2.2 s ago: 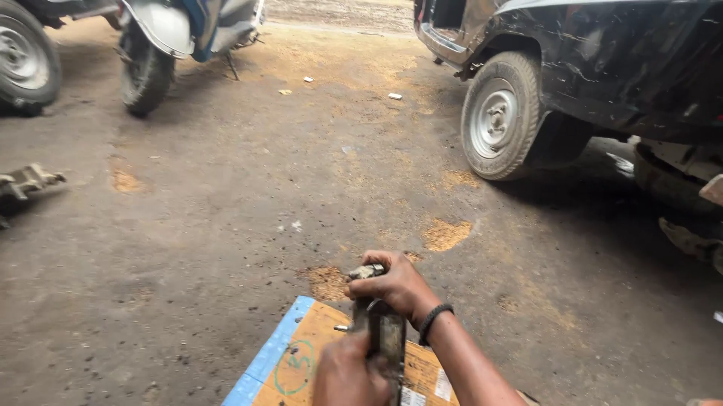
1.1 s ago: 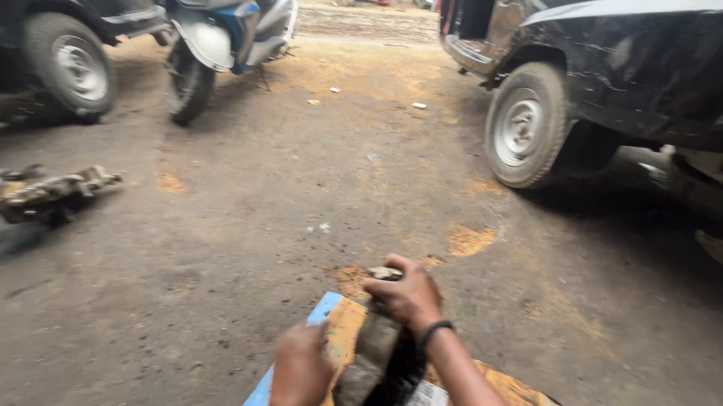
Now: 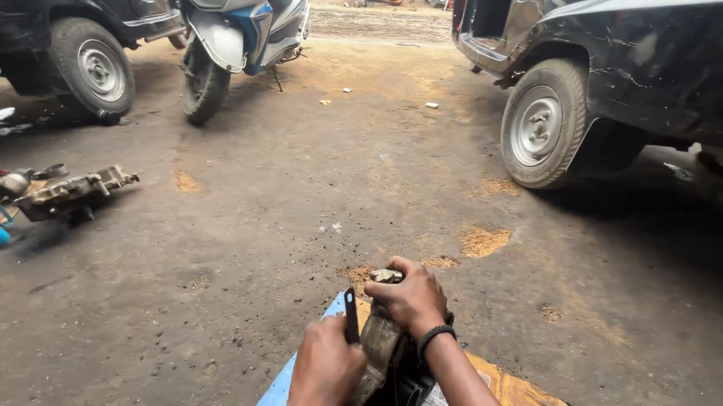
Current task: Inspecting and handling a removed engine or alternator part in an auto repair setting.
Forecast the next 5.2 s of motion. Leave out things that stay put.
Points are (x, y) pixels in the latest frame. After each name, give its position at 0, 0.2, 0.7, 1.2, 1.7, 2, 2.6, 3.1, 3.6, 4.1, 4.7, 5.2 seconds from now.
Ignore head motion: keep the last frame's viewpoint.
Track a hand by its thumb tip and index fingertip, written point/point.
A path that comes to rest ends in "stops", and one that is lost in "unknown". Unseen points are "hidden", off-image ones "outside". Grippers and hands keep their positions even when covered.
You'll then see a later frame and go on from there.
greasy metal engine casing: (393, 344) (394, 342) (397, 341) (393, 343) (396, 343) (385, 343) (369, 351) (362, 354) (363, 361) (362, 367) stops
flat metal scraper blade: (351, 318) (356, 334) (357, 321) (347, 314) (360, 329) (338, 316) (318, 362) (268, 357) (296, 350) (289, 364) (309, 388) (318, 390)
left hand: (353, 344)/(354, 332) (363, 354)/(362, 336) (362, 349)/(363, 330) (349, 336)/(349, 320) (360, 357)/(365, 345) (336, 341)/(341, 333) (319, 372)/(316, 361) (292, 367)/(285, 364) (317, 376)/(313, 356) (299, 366)/(297, 357) (318, 402)/(314, 381) (318, 403)/(319, 383)
right hand: (367, 286)/(381, 280) (371, 282)/(384, 281) (375, 280)/(387, 276) (370, 278)/(386, 274) (378, 277)/(391, 277) (370, 280)/(385, 279) (341, 291)/(365, 277) (337, 300)/(364, 291) (343, 308)/(361, 297) (343, 311)/(363, 302) (338, 317)/(361, 304) (339, 317)/(360, 305)

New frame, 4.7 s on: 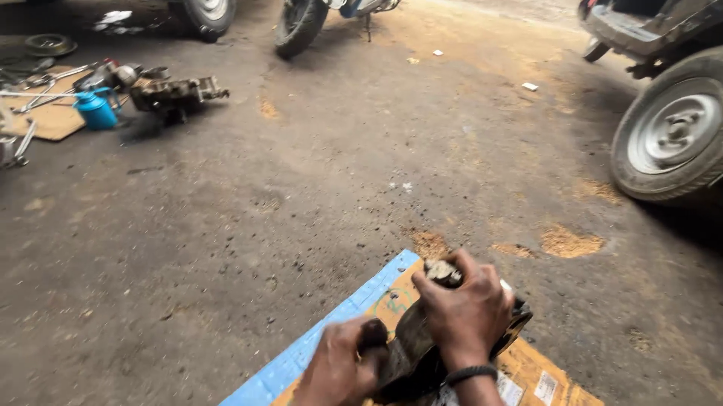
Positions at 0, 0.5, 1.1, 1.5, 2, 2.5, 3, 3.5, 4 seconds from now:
flat metal scraper blade: (374, 337) (382, 343) (346, 337) (377, 352) (311, 341) (389, 356) (385, 351) (381, 347) (365, 325)
left hand: (381, 354)/(381, 332) (380, 355)/(384, 336) (361, 348)/(353, 336) (376, 369)/(371, 354) (334, 347)/(329, 334) (386, 359)/(383, 345) (348, 334)/(351, 327) (381, 353)/(380, 337) (368, 342)/(370, 325)

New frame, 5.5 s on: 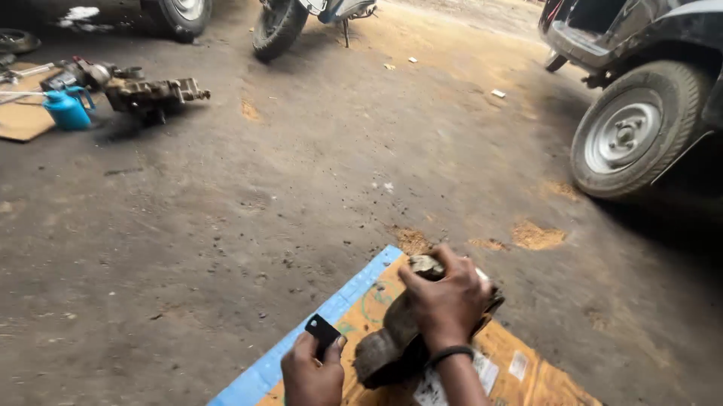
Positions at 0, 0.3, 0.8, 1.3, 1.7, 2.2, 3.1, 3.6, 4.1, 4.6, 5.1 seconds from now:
greasy metal engine casing: (413, 327) (419, 331) (418, 329) (426, 324) (420, 336) (424, 333) (422, 333) (426, 344) (428, 345) (426, 344) (432, 340)
flat metal scraper blade: (323, 334) (372, 329) (342, 324) (349, 327) (356, 330) (371, 344) (350, 306) (359, 327) (371, 325) (379, 345) (375, 332)
left hand: (351, 343)/(344, 334) (381, 346)/(374, 342) (362, 333)/(357, 325) (376, 379)/(377, 374) (369, 344)/(365, 340) (380, 363)/(376, 351) (372, 333)/(367, 320) (381, 317)/(374, 339) (357, 279)/(374, 296) (333, 307)/(352, 323) (334, 293)/(350, 319)
right hand: (408, 275)/(432, 264) (407, 276)/(429, 267) (410, 276)/(431, 269) (404, 276)/(429, 266) (412, 278)/(434, 267) (413, 273)/(433, 264) (419, 275)/(437, 268) (425, 288)/(441, 279) (423, 291)/(440, 281) (427, 297)/(444, 286) (428, 296)/(447, 280)

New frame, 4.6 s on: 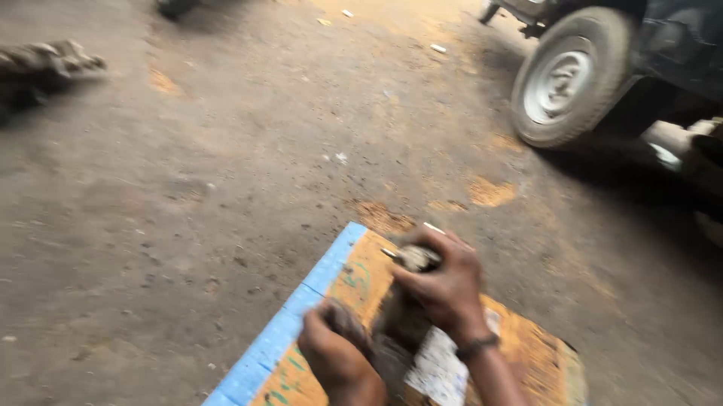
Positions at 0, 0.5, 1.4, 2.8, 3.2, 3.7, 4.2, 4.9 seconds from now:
greasy metal engine casing: (402, 321) (408, 317) (429, 333) (415, 324) (419, 332) (428, 333) (424, 328) (420, 326)
flat metal scraper blade: (352, 330) (347, 319) (392, 350) (329, 330) (343, 329) (387, 342) (340, 337) (379, 353)
left hand: (295, 298)/(320, 313) (294, 284)/(317, 311) (342, 293)/(362, 325) (260, 281)/(288, 321) (274, 272)/(303, 318) (350, 283)/(374, 302) (269, 271)/(296, 311) (337, 281)/(353, 323)

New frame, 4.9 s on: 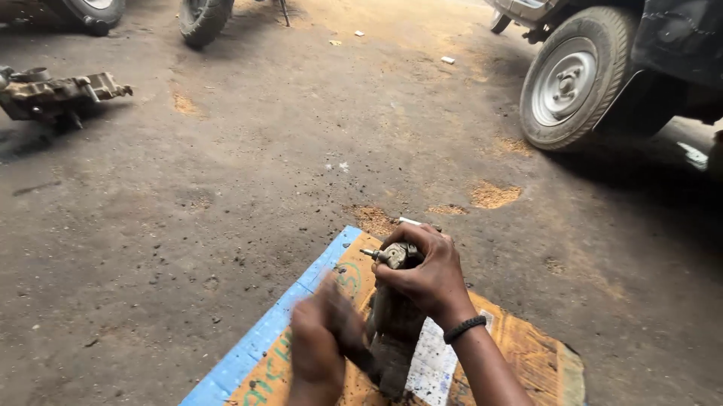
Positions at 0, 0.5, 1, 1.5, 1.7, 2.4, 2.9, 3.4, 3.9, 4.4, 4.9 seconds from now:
greasy metal engine casing: (398, 321) (407, 328) (416, 325) (442, 317) (456, 320) (453, 322) (451, 323) (440, 322) (440, 321) (449, 322) (451, 321)
flat metal scraper blade: (354, 344) (332, 334) (320, 348) (379, 341) (398, 333) (405, 332) (434, 339) (410, 352) (411, 337) (390, 347) (365, 343)
left hand: (316, 277)/(330, 316) (291, 271)/(303, 312) (338, 335)/(326, 360) (408, 347)/(399, 340) (423, 334)/(418, 329) (422, 339)/(415, 327) (445, 359)/(433, 337) (428, 352)/(421, 344) (433, 354)/(428, 344) (409, 345)/(407, 344) (434, 376)/(428, 366)
right hand: (385, 274)/(397, 253) (385, 272)/(397, 252) (402, 274)/(409, 256) (462, 290)/(470, 273) (472, 285)/(484, 277) (466, 276)/(481, 279) (460, 281)/(475, 283) (442, 278)/(457, 275) (450, 274)/(462, 275) (470, 272)/(480, 273) (495, 275)/(499, 282)

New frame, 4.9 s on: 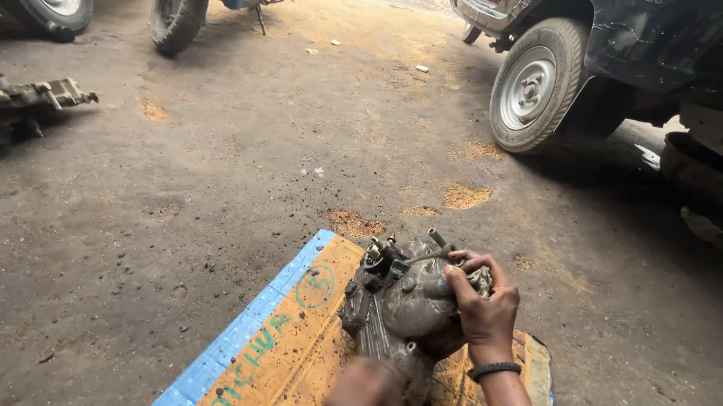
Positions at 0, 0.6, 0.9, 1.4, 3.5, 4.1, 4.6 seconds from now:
greasy metal engine casing: (413, 314) (384, 314) (381, 313) (388, 314) (382, 307) (387, 291) (401, 278)
flat metal scraper blade: (331, 339) (300, 334) (298, 348) (258, 328) (265, 307) (363, 333) hidden
left hand: (397, 367)/(392, 358) (284, 325)/(267, 315) (294, 340)/(277, 334) (269, 323)/(252, 320) (257, 318)/(264, 300) (373, 342)/(375, 322) (388, 364)/(381, 352)
right hand: (454, 267)/(458, 274) (414, 273)/(424, 276) (418, 277)/(431, 281) (424, 285)/(437, 291) (407, 251)/(419, 246) (374, 245)/(383, 227) (406, 214)/(414, 207)

